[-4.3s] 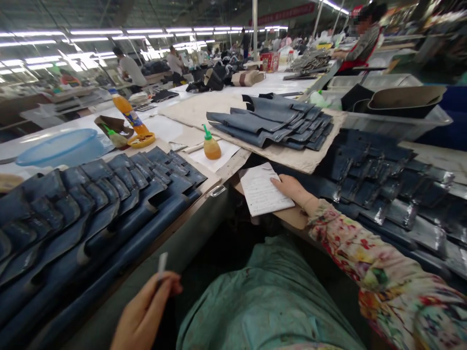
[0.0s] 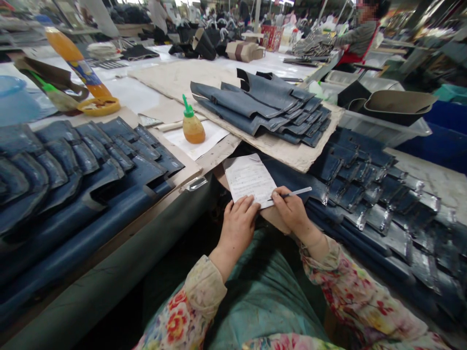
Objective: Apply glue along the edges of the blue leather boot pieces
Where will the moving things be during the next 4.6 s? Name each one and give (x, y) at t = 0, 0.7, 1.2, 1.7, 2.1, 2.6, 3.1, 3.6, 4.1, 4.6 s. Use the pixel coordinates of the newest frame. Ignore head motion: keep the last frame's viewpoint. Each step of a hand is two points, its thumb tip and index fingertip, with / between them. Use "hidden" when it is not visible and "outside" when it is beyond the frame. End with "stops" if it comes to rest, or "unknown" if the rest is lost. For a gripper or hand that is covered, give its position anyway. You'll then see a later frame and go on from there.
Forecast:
white pen: (291, 193) (291, 194) (292, 193) (293, 192) (294, 192) (299, 192) stops
right hand: (273, 194)/(271, 200) (274, 194)/(272, 199) (275, 194)/(274, 199) (278, 192)/(275, 199) (278, 192)/(275, 198) (283, 191)/(280, 197) stops

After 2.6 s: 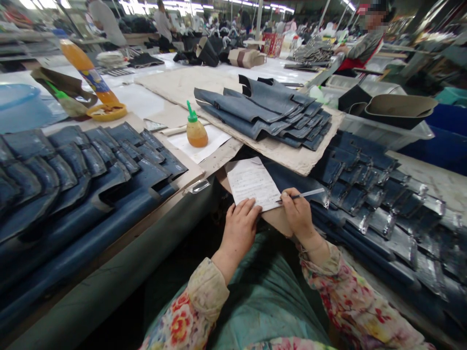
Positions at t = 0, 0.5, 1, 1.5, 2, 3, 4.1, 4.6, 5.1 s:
left hand: (252, 220)/(262, 210) (252, 219)/(262, 210) (251, 219)/(261, 209) (251, 220)/(262, 209) (252, 219)/(262, 210) (252, 219)/(262, 209) (272, 220)/(274, 209) stops

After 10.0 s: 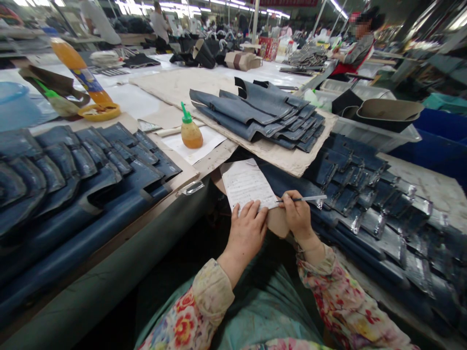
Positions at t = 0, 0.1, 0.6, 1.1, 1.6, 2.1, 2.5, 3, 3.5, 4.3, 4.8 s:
right hand: (286, 195)/(282, 200) (286, 196)/(282, 200) (285, 196)/(281, 200) (282, 198)/(278, 204) (282, 198)/(278, 203) (282, 198)/(278, 203) (281, 198)/(277, 203) (283, 198)/(278, 203) (278, 202)/(275, 206) (288, 197)/(283, 201) (286, 197)/(281, 201)

